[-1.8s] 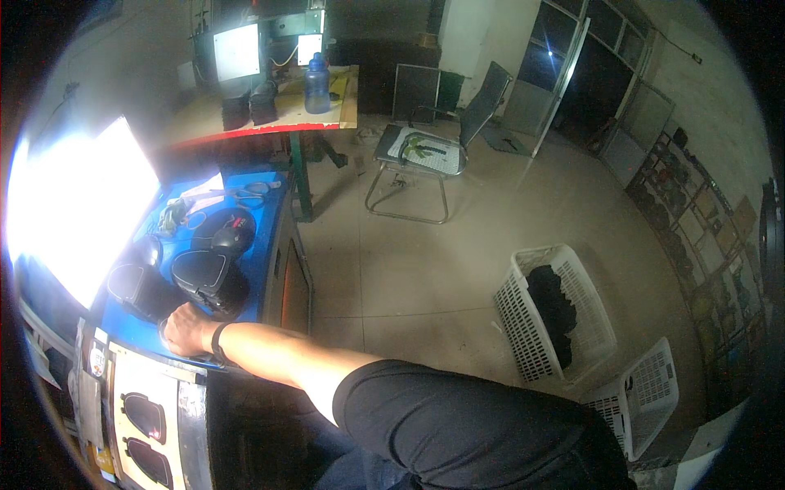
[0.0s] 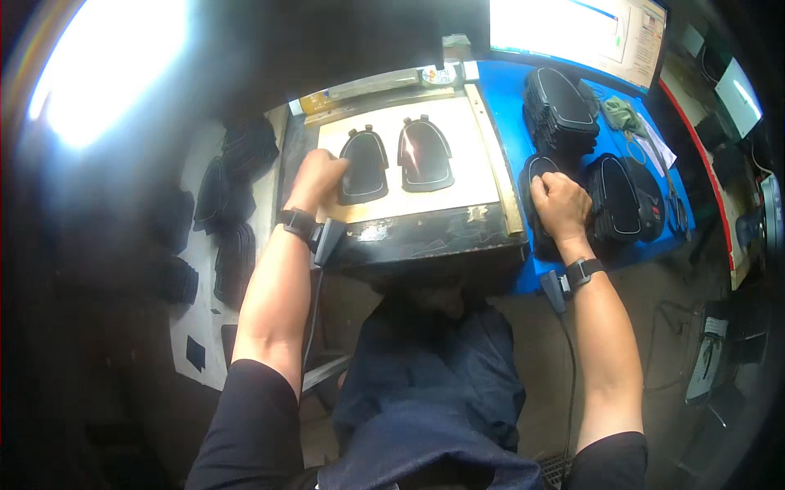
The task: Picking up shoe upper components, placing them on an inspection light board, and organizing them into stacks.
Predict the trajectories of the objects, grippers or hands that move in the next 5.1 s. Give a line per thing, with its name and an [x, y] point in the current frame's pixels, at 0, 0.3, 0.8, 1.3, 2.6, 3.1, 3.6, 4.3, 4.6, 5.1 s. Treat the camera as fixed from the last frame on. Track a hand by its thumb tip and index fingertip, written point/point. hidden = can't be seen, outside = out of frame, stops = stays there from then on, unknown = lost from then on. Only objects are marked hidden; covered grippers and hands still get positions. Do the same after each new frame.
black shoe upper piece: [363, 167] [309, 177] [237, 255] [238, 249] [238, 266] stops
tall stack of black shoe uppers: [224, 196] [224, 196] [224, 196] [224, 196] [224, 196] [224, 197] [226, 193] [226, 195] [226, 194] [205, 215]
black shoe upper piece: hidden hidden [210, 193] [210, 193] [210, 193] [213, 190] [216, 184] [216, 185] [217, 183] [194, 205]
left hand: [342, 164]/[332, 171] [283, 182]/[282, 183] [244, 260]/[207, 239] [256, 265]/[221, 239] [223, 247]/[207, 248] [207, 198]/[225, 205] [216, 193]/[226, 198] [215, 194]/[228, 200] [214, 192]/[227, 197] [192, 210]/[201, 213]
right hand: [538, 179]/[545, 190] [539, 175]/[549, 187] [542, 171]/[555, 182] [546, 169]/[558, 181] [548, 168]/[562, 179] stops

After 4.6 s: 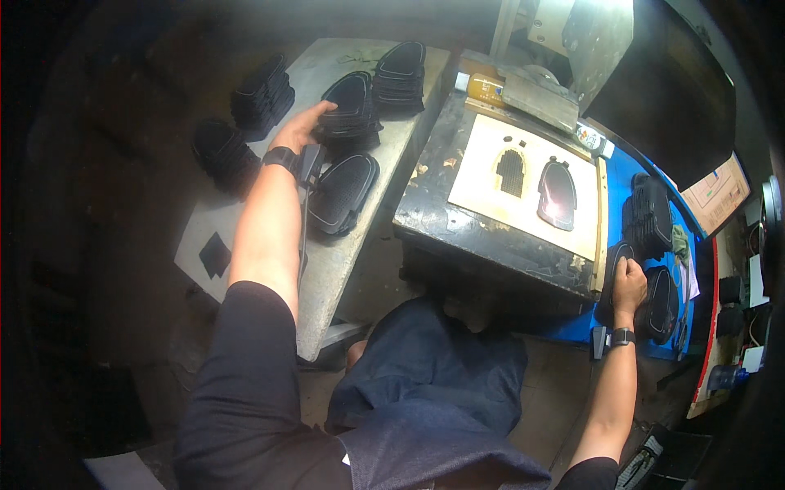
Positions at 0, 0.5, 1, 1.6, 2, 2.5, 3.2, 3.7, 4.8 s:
black shoe upper piece: [343, 189] [343, 189] [343, 189] [343, 189] [343, 189] [343, 189] [346, 175] [364, 151] [355, 161]
short stack of black shoe uppers: [342, 197] [342, 197] [342, 197] [342, 197] [342, 197] [342, 197] [345, 190] [361, 163] [353, 168]
tall stack of black shoe uppers: [347, 114] [310, 120] [291, 126] [266, 178] [246, 217] [247, 220] [243, 229] stops
black shoe upper piece: [346, 98] [305, 104] [292, 110] [260, 168] [233, 207] [233, 211] [231, 212] [231, 212] [236, 196]
left hand: [333, 104]/[338, 116] [296, 108]/[300, 115] [279, 112]/[285, 120] [249, 176]/[252, 173] [219, 225]/[227, 218] [219, 227]/[227, 221] [361, 203]/[331, 156] [373, 182]/[349, 129] [214, 182]/[205, 158]

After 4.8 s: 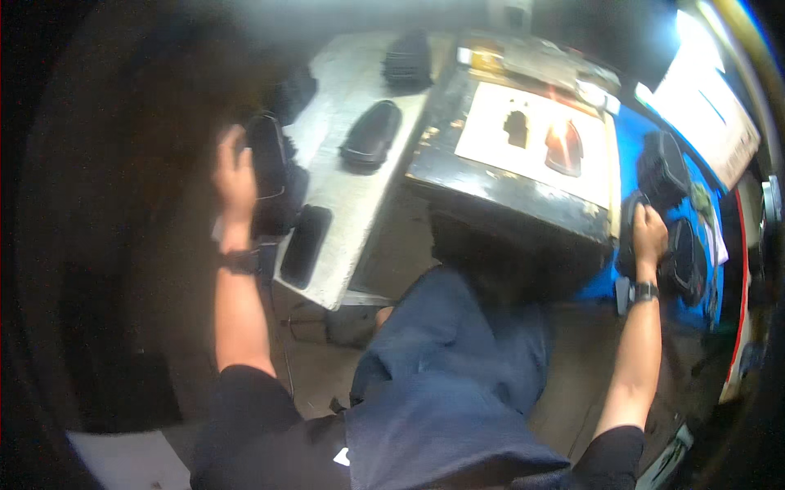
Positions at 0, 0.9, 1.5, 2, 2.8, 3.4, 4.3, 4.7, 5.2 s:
black shoe upper piece: [266, 157] [512, 127] stops
left hand: [247, 148]/[239, 129] [498, 122]/[505, 113] [500, 122]/[507, 113] [508, 116]/[510, 113] [499, 137]/[500, 116] [498, 145]/[498, 131] [362, 201]/[346, 166] [298, 180]/[262, 144] [290, 189]/[261, 149]

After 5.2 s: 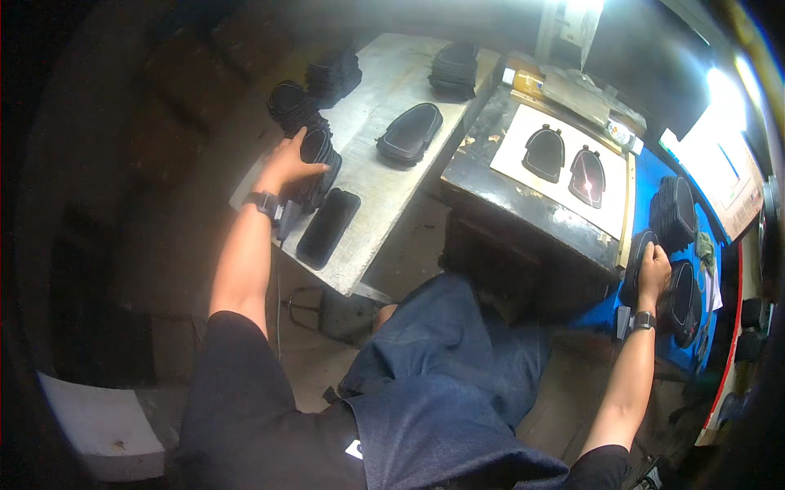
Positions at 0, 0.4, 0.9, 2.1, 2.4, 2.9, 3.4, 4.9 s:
tall stack of black shoe uppers: [312, 168] [310, 172] [310, 170] [329, 142] stops
left hand: [321, 171]/[298, 126] [321, 173]/[296, 126] [318, 164]/[289, 126] [305, 155]/[300, 157] [292, 168]/[296, 157] [447, 282]/[456, 279] [481, 315]/[491, 311] [476, 299]/[487, 284]

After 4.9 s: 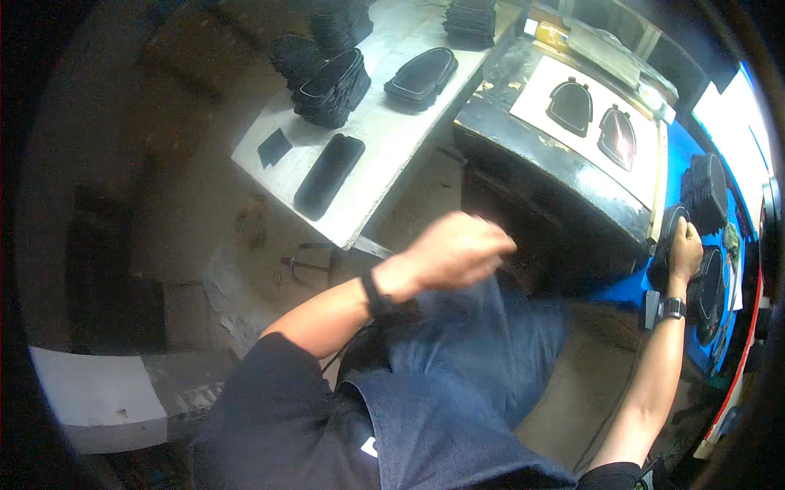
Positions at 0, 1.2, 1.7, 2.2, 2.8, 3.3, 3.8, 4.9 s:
left hand: [490, 261]/[503, 244] [501, 263]/[505, 249] [530, 297]/[531, 297] [540, 269]/[537, 270] [519, 248]/[525, 243] [517, 242]/[533, 236] [496, 240]/[519, 232] [496, 242]/[517, 232]
right hand: [683, 216]/[681, 228] [687, 220]/[686, 232] [691, 228]/[692, 232] [695, 233]/[692, 241] [681, 231]/[683, 246] [676, 227]/[677, 241] stops

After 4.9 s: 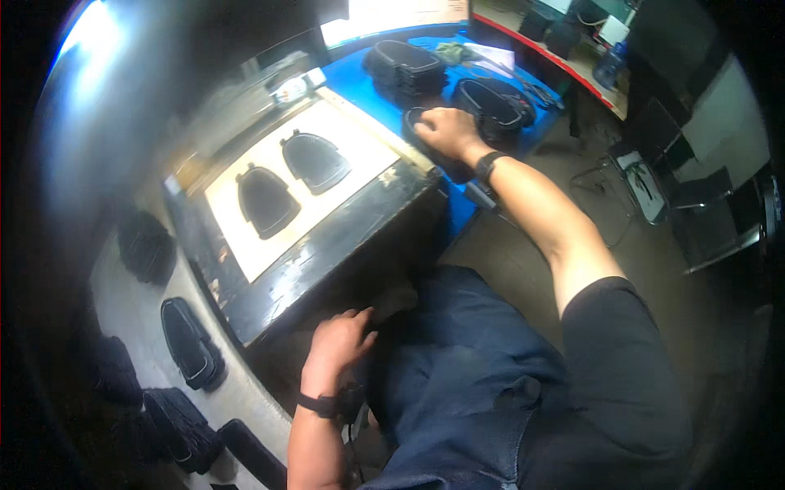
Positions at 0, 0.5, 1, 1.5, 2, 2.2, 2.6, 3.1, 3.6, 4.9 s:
left hand: [372, 333]/[368, 307] [375, 335]/[370, 309] [373, 334]/[369, 309] [367, 337]/[353, 344] [370, 335]/[362, 339] [376, 334]/[375, 334] [381, 331]/[384, 328] [385, 330]/[388, 326] [381, 330]/[380, 331] [379, 331]/[378, 330]
right hand: [418, 126]/[429, 127] [420, 126]/[433, 128] [420, 120]/[428, 121] [421, 119]/[430, 122] [423, 116]/[428, 108] [431, 112]/[435, 103] [443, 102]/[447, 97] [435, 106]/[443, 108] [429, 114]/[447, 118] [428, 116]/[445, 119]

